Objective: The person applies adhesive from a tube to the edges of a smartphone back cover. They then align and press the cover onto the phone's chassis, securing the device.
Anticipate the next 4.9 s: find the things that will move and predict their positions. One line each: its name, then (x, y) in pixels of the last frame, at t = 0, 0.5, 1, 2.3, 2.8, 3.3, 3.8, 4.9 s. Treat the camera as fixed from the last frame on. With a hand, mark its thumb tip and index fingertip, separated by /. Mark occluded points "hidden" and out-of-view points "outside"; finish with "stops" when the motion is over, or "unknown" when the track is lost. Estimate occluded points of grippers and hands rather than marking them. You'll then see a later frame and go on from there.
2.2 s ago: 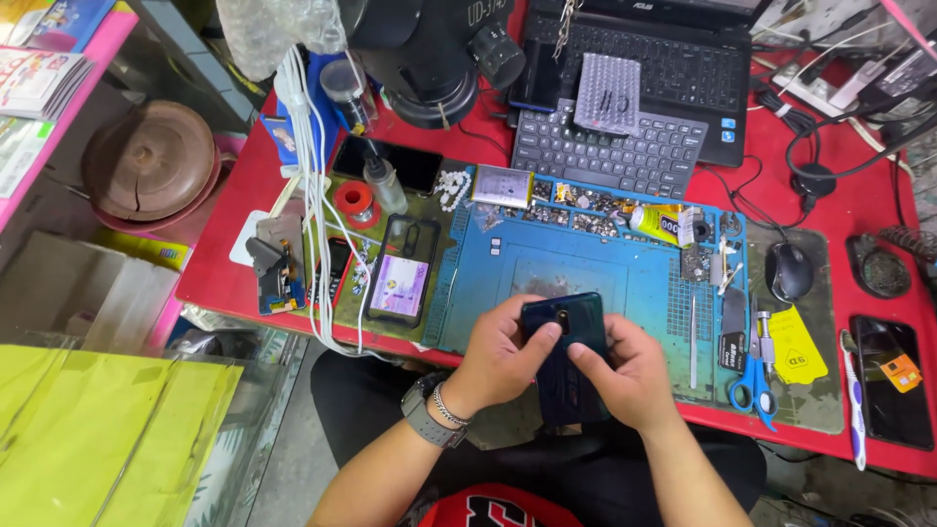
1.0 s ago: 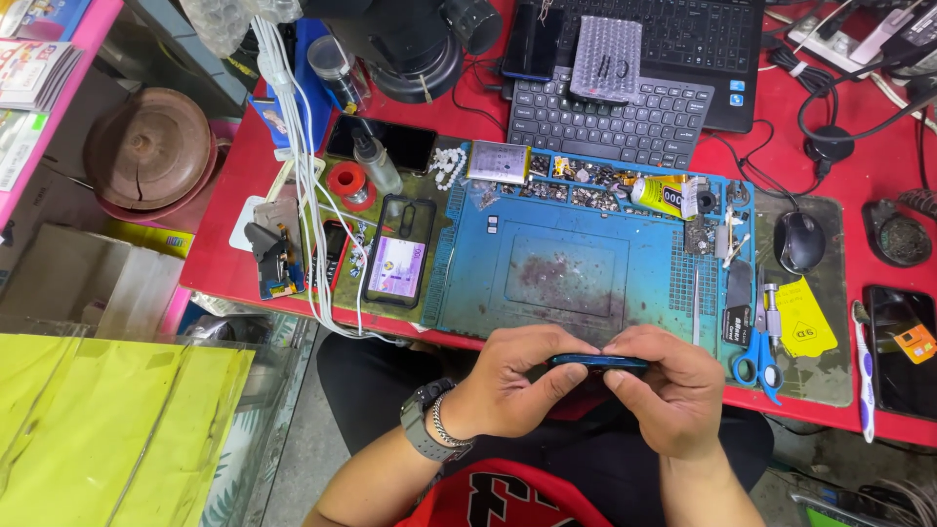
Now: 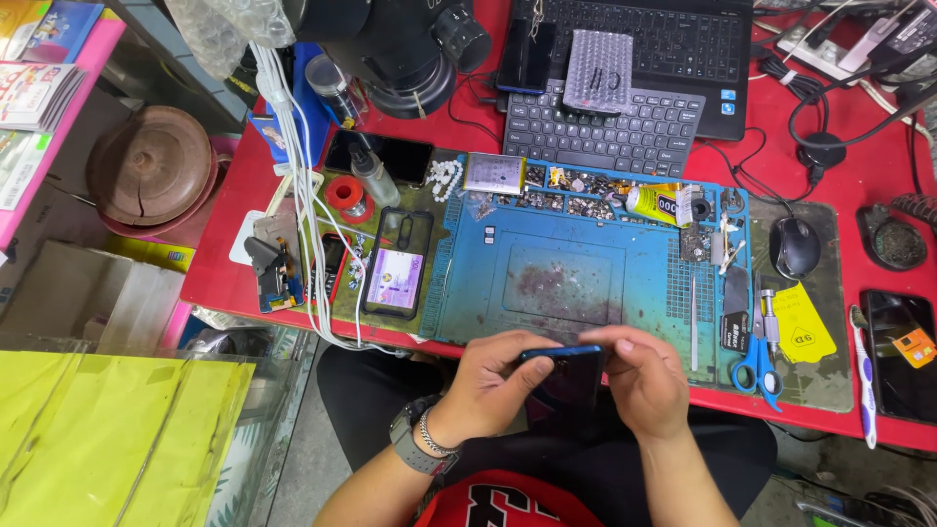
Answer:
dark teal smartphone: (565, 381) (567, 379) (571, 387) (574, 407) (597, 392) (567, 377) (541, 367) (585, 386)
left hand: (549, 362)/(564, 349) (561, 382)/(570, 346) (539, 369)/(548, 360) (567, 420)/(554, 420) (573, 394)/(583, 364) (573, 394)/(569, 375) (547, 391)/(550, 360) (554, 416)/(560, 385)
right hand: (620, 343)/(587, 336) (585, 386)/(585, 373) (586, 403)/(587, 378) (581, 415)/(568, 392) (604, 399)/(594, 382) unknown

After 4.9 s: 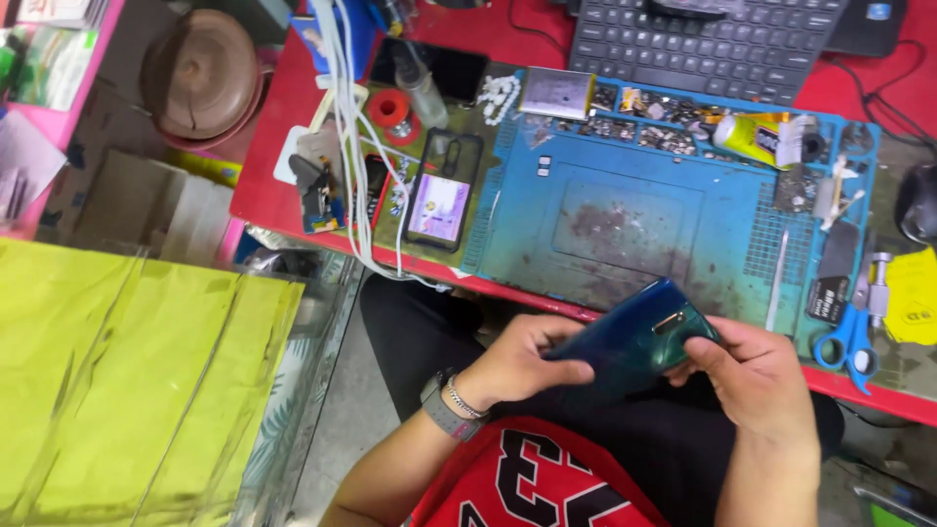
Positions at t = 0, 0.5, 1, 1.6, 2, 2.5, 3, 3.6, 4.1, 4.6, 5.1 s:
dark teal smartphone: (632, 346) (638, 287) (657, 281) (568, 327) (498, 310) (457, 301) (471, 309) (471, 303) (538, 334) (568, 334) (586, 346)
small SIM card tray: (543, 165) (543, 165) (543, 165) (543, 165) (543, 165) (553, 159) (545, 155) (556, 204) (591, 306) (633, 319) (645, 328)
left hand: (592, 373)/(604, 341) (613, 321)/(616, 292) (621, 330)/(629, 300) (568, 305)/(568, 292) (492, 283)/(491, 274) (457, 274)/(457, 270) (462, 289)/(469, 272) (465, 278)/(470, 262) (530, 312)/(540, 293) (573, 326)/(552, 339) (595, 335)/(595, 310)
right hand: (693, 341)/(677, 350) (670, 340)/(699, 296) (620, 338)/(638, 289) (581, 335)/(568, 319) (561, 207)/(559, 201) (559, 178)/(559, 155) (546, 169)/(553, 157) (557, 215)/(572, 204) (588, 315)/(613, 298) (616, 329)/(647, 328) (630, 333)/(657, 337)

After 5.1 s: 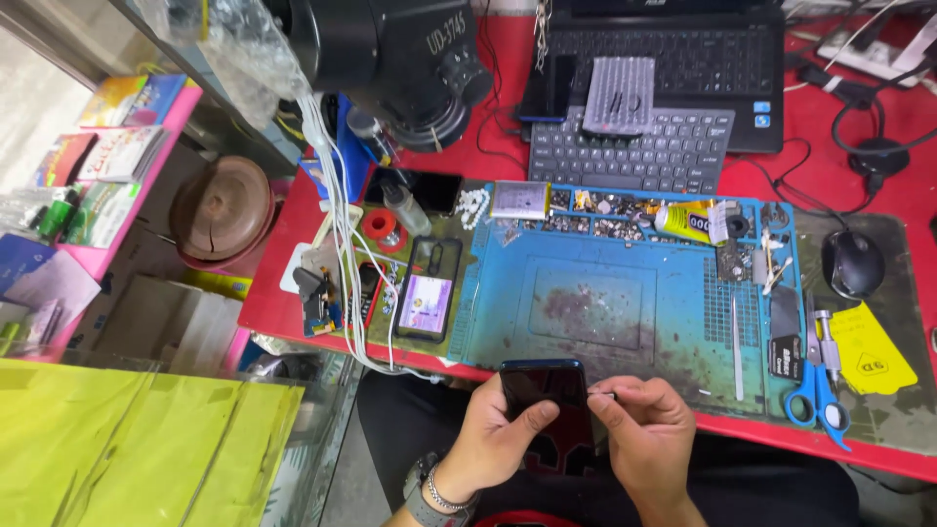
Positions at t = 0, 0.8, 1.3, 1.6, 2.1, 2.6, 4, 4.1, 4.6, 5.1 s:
dark teal smartphone: (550, 414) (555, 417) (559, 417) (559, 421) (563, 420) (559, 416) (539, 415) (540, 418) (537, 416) (534, 405)
left hand: (555, 403)/(556, 381) (559, 406)/(560, 384) (563, 412)/(554, 421) (561, 411)/(556, 412) (566, 412)/(558, 414) (563, 407)/(565, 400) (539, 399)/(544, 377) (540, 402)/(544, 378) (534, 395)/(542, 378) (526, 380)/(531, 363)
right hand: (597, 401)/(619, 403) (593, 403)/(605, 401) (599, 420)/(622, 403) (605, 421)/(619, 411) (611, 414)/(618, 403) (607, 408)/(616, 398) (566, 440)/(578, 396) (568, 443)/(579, 398) (563, 443)/(582, 392) (548, 424)/(545, 399)

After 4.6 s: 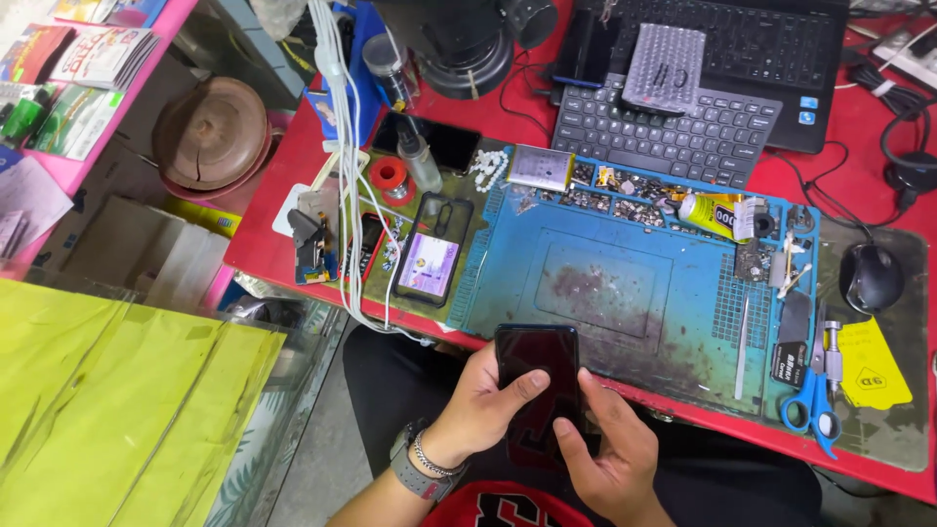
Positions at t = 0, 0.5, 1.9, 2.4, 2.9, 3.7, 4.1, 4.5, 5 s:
dark teal smartphone: (542, 392) (536, 380) (591, 303) (590, 309) (555, 322) (566, 402) (567, 406) (553, 397) (555, 403)
left hand: (545, 372)/(552, 355) (535, 356)/(540, 339) (316, 91)/(326, 93) (319, 108)/(326, 113) (446, 278)/(442, 249) (575, 425)/(596, 377) (574, 439)/(605, 356) (569, 383)/(572, 369) (570, 385)/(565, 367)
right hand: (562, 422)/(589, 373) (546, 400)/(544, 374) (594, 317)/(595, 292) (594, 320)/(588, 305) (560, 331)/(559, 319) (613, 368)/(613, 343) (608, 362)/(598, 353) (655, 379)/(650, 387) (613, 386)/(605, 387)

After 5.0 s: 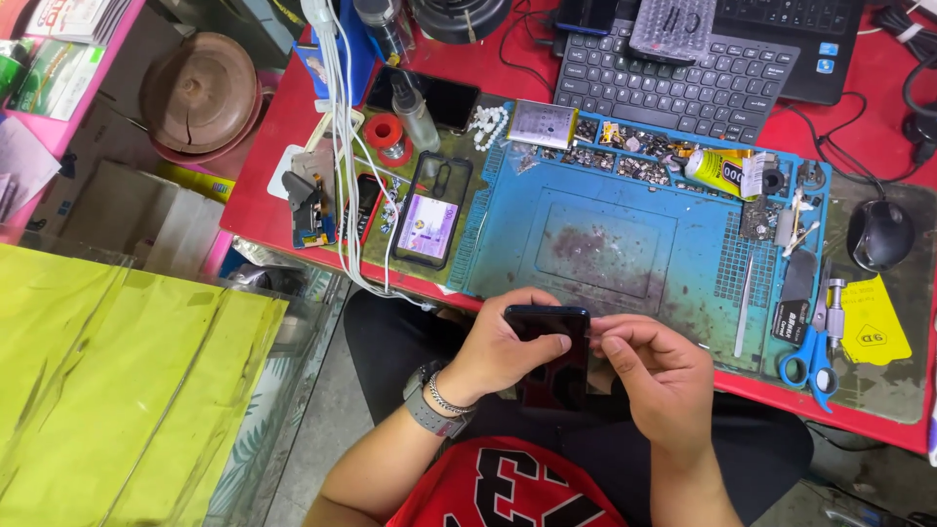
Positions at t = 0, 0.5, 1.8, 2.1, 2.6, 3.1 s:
dark teal smartphone: (552, 356) (550, 338) (562, 368) (569, 372) (557, 396) (528, 370)
left hand: (567, 338)/(563, 320) (580, 349)/(564, 330) (586, 417)/(590, 398) (593, 427)/(596, 411) (581, 430)/(585, 421) (551, 397)/(540, 369)
right hand: (610, 338)/(602, 339) (607, 344)/(600, 347) (606, 412)/(618, 405) (606, 417)/(612, 409) (607, 428)/(601, 415) (574, 396)/(534, 363)

